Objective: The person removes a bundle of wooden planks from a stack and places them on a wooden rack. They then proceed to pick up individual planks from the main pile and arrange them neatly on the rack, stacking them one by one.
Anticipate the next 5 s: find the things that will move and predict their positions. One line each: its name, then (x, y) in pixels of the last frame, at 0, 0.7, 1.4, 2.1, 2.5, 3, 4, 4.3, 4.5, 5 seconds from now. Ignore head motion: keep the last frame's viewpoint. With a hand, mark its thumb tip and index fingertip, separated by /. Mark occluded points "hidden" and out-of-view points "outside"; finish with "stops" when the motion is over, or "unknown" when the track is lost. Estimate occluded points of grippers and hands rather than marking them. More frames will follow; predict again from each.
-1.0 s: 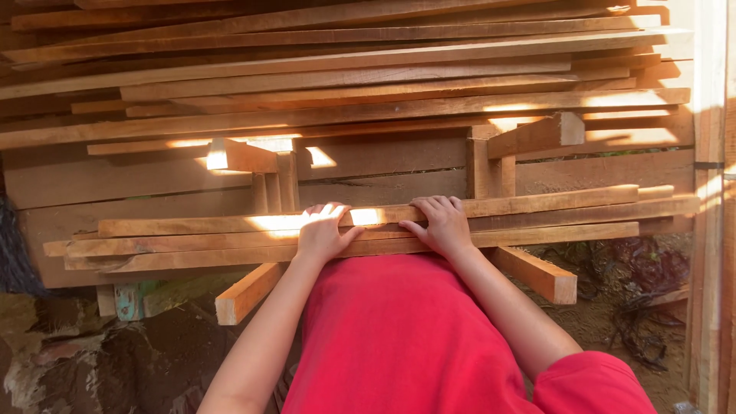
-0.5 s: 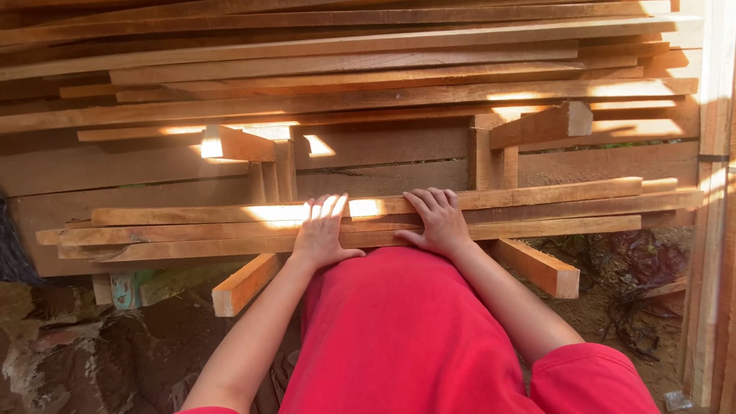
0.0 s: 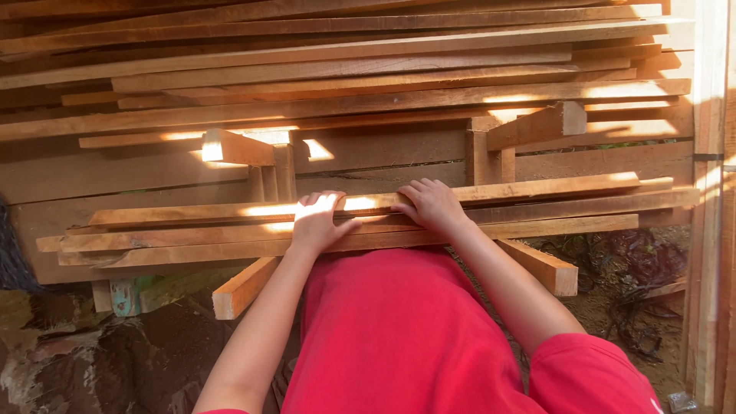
left hand: (358, 222)/(342, 194) (352, 198)/(345, 197) (352, 193)/(347, 195) (356, 201)/(350, 193) (359, 205)/(347, 192) (368, 189)/(347, 204) (365, 201)/(349, 207) (360, 257)/(351, 190) (354, 247)/(348, 193) (356, 247)/(348, 190)
right hand: (395, 205)/(401, 191) (395, 199)/(401, 186) (392, 194)/(399, 188) (391, 207)/(399, 186) (391, 201)/(397, 188) (391, 206)/(401, 190) (383, 232)/(387, 198) (388, 255)/(391, 191) (408, 246)/(395, 190) (402, 241)/(395, 187)

